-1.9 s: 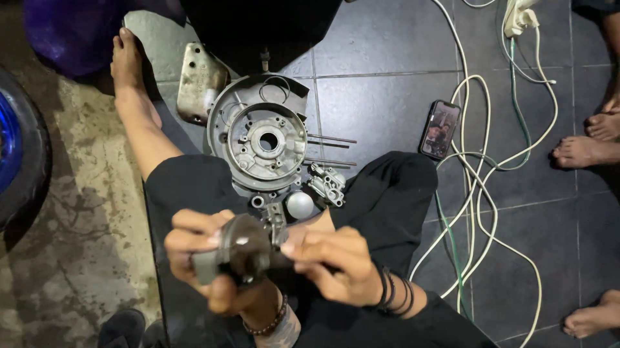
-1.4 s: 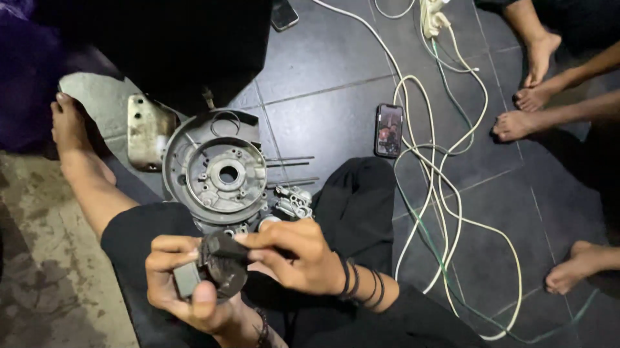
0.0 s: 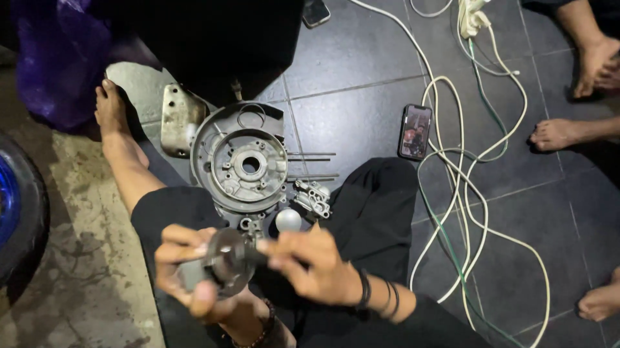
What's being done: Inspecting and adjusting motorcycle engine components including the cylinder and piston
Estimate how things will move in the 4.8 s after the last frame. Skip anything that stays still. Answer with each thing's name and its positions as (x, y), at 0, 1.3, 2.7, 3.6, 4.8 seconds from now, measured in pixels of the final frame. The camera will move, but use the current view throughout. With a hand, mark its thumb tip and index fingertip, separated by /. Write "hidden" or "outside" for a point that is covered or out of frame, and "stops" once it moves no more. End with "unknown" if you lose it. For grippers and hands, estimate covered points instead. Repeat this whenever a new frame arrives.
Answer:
round metal engine cover: (220, 265) (220, 280) (242, 250) (239, 233) (194, 240)
black cleaning brush: (257, 253) (267, 271) (288, 223) (287, 203) (240, 217)
left hand: (203, 284)/(198, 257) (208, 285)/(211, 256) (227, 224)/(246, 215) (219, 209)/(237, 204) (157, 226)/(181, 218)
right hand: (270, 260)/(261, 246) (268, 283)/(261, 274) (305, 232)/(281, 224) (291, 209)/(279, 205) (238, 222)/(231, 216)

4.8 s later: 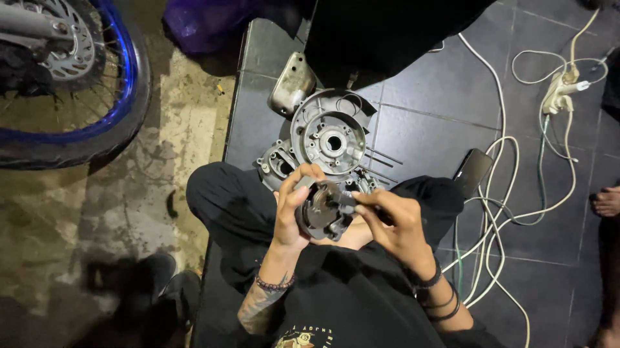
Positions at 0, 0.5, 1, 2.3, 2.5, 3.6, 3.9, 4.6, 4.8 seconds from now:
round metal engine cover: (324, 208) (350, 210) (352, 209) (306, 210) (321, 214) (333, 210) stops
black cleaning brush: (360, 203) (377, 212) (374, 211) (337, 218) (353, 210) (356, 214) (355, 215) (361, 207) (353, 222)
left hand: (305, 185)/(314, 184) (341, 195)/(341, 191) (351, 196)/(343, 196) (288, 196)/(302, 195) (304, 199)/(316, 199) (316, 185)/(323, 191) (314, 182)/(320, 187) (324, 184)/(331, 189) (319, 184)/(325, 191)
right hand: (357, 206)/(354, 199) (375, 216)/(372, 210) (375, 215)/(371, 211) (340, 218)/(338, 212) (350, 213)/(348, 205) (353, 215)/(353, 211) (353, 216)/(352, 210) (362, 205)/(360, 200) (352, 223)/(350, 219)

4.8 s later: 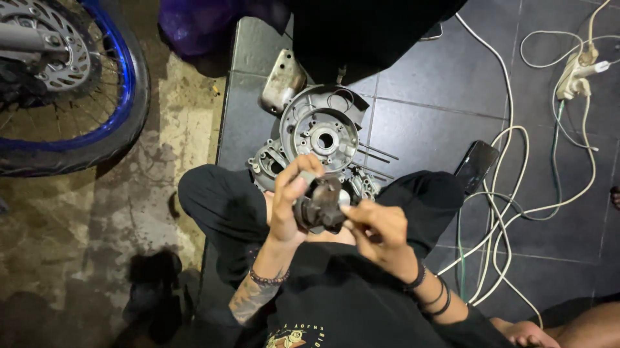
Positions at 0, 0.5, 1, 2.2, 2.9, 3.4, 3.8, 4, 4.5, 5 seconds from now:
round metal engine cover: (321, 204) (321, 235) (318, 175) (371, 128) (382, 129) (398, 131) stops
black cleaning brush: (345, 217) (405, 144) (468, 172) (445, 201) (446, 205) (449, 203) (445, 200) stops
left hand: (304, 178)/(313, 185) (293, 184)/(310, 189) (287, 145)/(308, 150) (389, 126)/(390, 118) (393, 135)/(390, 117) (351, 193)/(355, 188) (348, 192)/(348, 191) (397, 214)/(396, 211) (423, 252)/(434, 223) (402, 211)/(396, 209)
right hand: (344, 217)/(342, 213) (405, 145)/(402, 141) (474, 167)/(474, 170) (462, 179)/(439, 170) (464, 184)/(439, 174) (466, 179)/(441, 171) (461, 178)/(439, 173) (459, 176)/(437, 171) (454, 175)/(433, 172) (454, 176)/(435, 175)

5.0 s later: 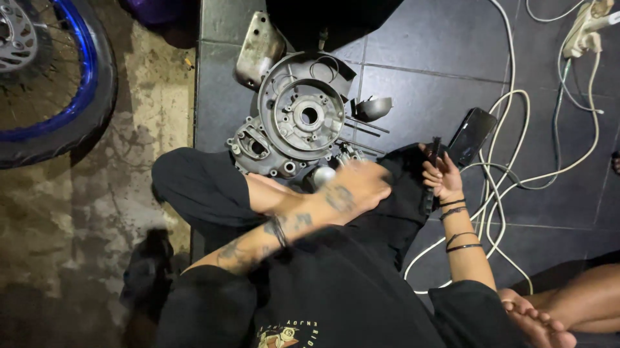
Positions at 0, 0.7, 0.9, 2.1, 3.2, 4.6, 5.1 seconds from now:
black cleaning brush: (432, 174) (434, 171) (433, 170) (374, 156) (376, 165) (327, 178) (331, 182)
silver piston: (323, 177) (351, 216) (335, 187) (309, 144) (280, 147) (252, 123) (251, 133)
left hand: (386, 194)/(381, 191) (325, 225)/(362, 186) (315, 184)/(353, 152) (290, 138)/(329, 91) (257, 177)/(290, 91) (230, 144)/(252, 74) (217, 161)/(250, 76)
right hand: (446, 149)/(425, 149) (453, 147)/(436, 148) (454, 144)/(438, 150) (366, 162)/(371, 153) (372, 172)/(382, 167) (314, 182)/(317, 173) (320, 188)/(321, 176)

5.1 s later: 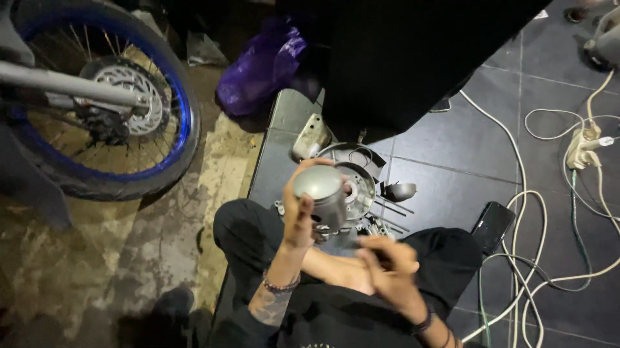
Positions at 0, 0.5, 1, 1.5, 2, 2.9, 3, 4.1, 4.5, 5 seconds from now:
black cleaning brush: (370, 249) (406, 231) (369, 236) (353, 256) (392, 222) (393, 234) (386, 244) (378, 246) (417, 233) (413, 230)
silver piston: (321, 197) (326, 209) (333, 210) (325, 208) (334, 215) (339, 215) (340, 215) (332, 217) (360, 227) (368, 245)
left hand: (310, 202)/(329, 162) (318, 210)/(342, 174) (319, 208)/(348, 180) (303, 196)/(339, 177) (325, 211)/(339, 179) (352, 228)/(343, 186) (350, 229)/(343, 188) (321, 220)/(333, 185) (379, 256)/(346, 180) (394, 259)/(379, 212)
right hand: (360, 254)/(362, 242) (403, 235)/(412, 229) (361, 237)/(368, 232) (351, 256)/(357, 257) (391, 223)/(386, 216) (390, 244)/(380, 236) (396, 257)/(378, 241) (372, 247)/(371, 238) (416, 231)/(414, 223) (400, 233)/(409, 226)

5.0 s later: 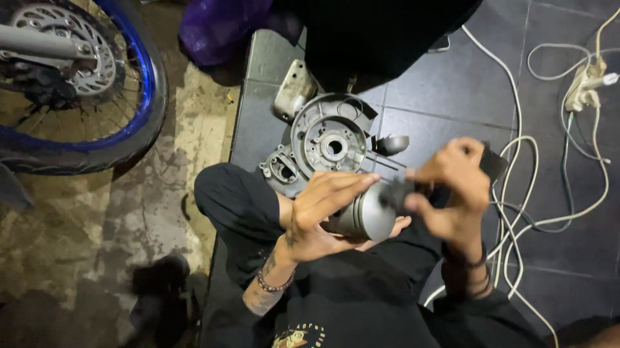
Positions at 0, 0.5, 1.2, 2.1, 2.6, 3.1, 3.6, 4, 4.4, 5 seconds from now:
black cleaning brush: (412, 191) (411, 189) (424, 187) (401, 208) (397, 203) (393, 181) (383, 228) (398, 218) (383, 226) (390, 205)
silver piston: (360, 212) (359, 210) (366, 218) (347, 209) (343, 207) (338, 188) (348, 180) (360, 182) (353, 195) (343, 191)
left hand: (389, 224)/(373, 175) (391, 221)/(368, 171) (377, 242)/(376, 184) (361, 243)/(340, 160) (349, 232)/(339, 159) (342, 186)/(328, 154) (313, 166)/(331, 153) (352, 213)/(336, 157) (364, 235)/(334, 176) (346, 235)/(323, 166)
right hand: (397, 197)/(407, 186) (385, 203)/(399, 186) (391, 227)/(399, 208) (382, 237)/(386, 206) (378, 228)/(385, 201) (373, 191)/(387, 176) (381, 224)/(382, 217) (393, 213)/(398, 212) (379, 230)/(385, 226) (378, 209)/(383, 207)

